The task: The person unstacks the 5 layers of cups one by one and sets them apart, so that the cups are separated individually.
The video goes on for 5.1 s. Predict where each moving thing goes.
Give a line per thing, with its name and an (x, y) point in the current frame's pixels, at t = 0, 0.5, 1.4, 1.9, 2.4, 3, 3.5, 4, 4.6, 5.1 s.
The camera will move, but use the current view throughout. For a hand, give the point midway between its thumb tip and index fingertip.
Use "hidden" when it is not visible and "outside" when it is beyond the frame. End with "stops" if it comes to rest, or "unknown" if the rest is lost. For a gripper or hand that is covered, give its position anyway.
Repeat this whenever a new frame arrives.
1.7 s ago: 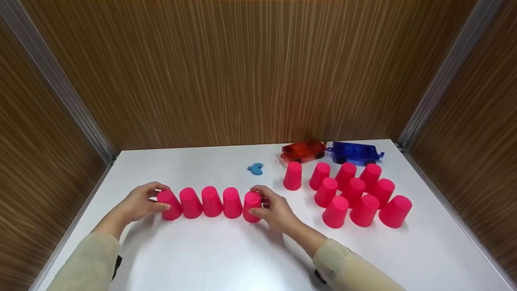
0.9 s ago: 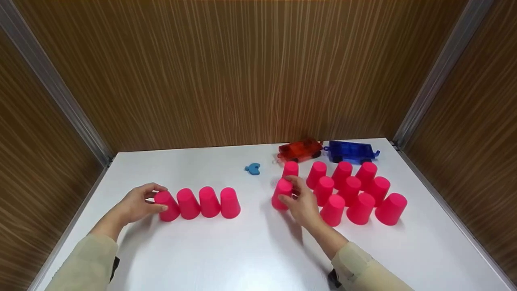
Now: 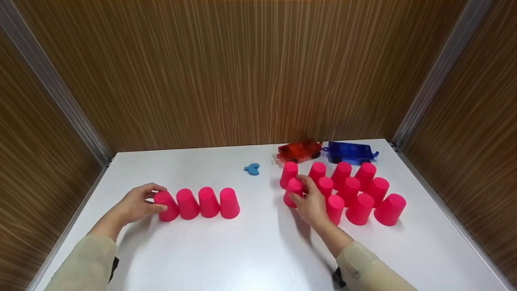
pink plastic cup: (229, 203) (229, 203) (229, 203) (229, 203) (228, 203) (235, 202) (275, 210) (298, 210) stops
right hand: (297, 182) (298, 181) (278, 166) (241, 179) (230, 189) (239, 191) (278, 199) (302, 200) stops

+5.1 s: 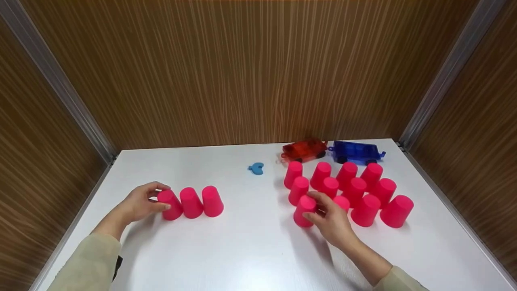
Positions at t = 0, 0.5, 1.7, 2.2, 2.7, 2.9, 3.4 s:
pink plastic cup: (212, 201) (212, 201) (212, 201) (212, 202) (245, 186) (259, 183) (267, 181)
right hand: (309, 201) (311, 199) (211, 180) (210, 191) (245, 175) (258, 172) (268, 171)

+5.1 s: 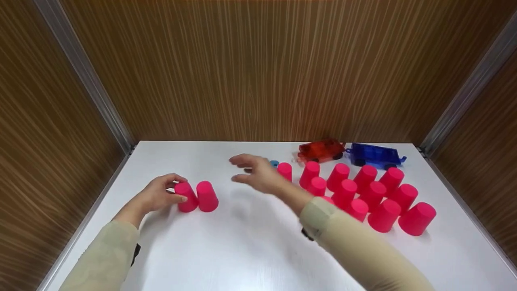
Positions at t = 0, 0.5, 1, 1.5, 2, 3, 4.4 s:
pink plastic cup: (207, 196) (207, 196) (207, 200) (223, 200) (245, 206) (287, 215) (287, 215)
pink plastic cup: (187, 197) (187, 197) (187, 197) (187, 197) (187, 197) (187, 196) (262, 191)
left hand: (192, 187) (192, 188) (192, 188) (192, 188) (192, 188) (192, 188) (270, 183)
right hand: (235, 168) (211, 182) (206, 189) (223, 191) (246, 195) (288, 205) (288, 205)

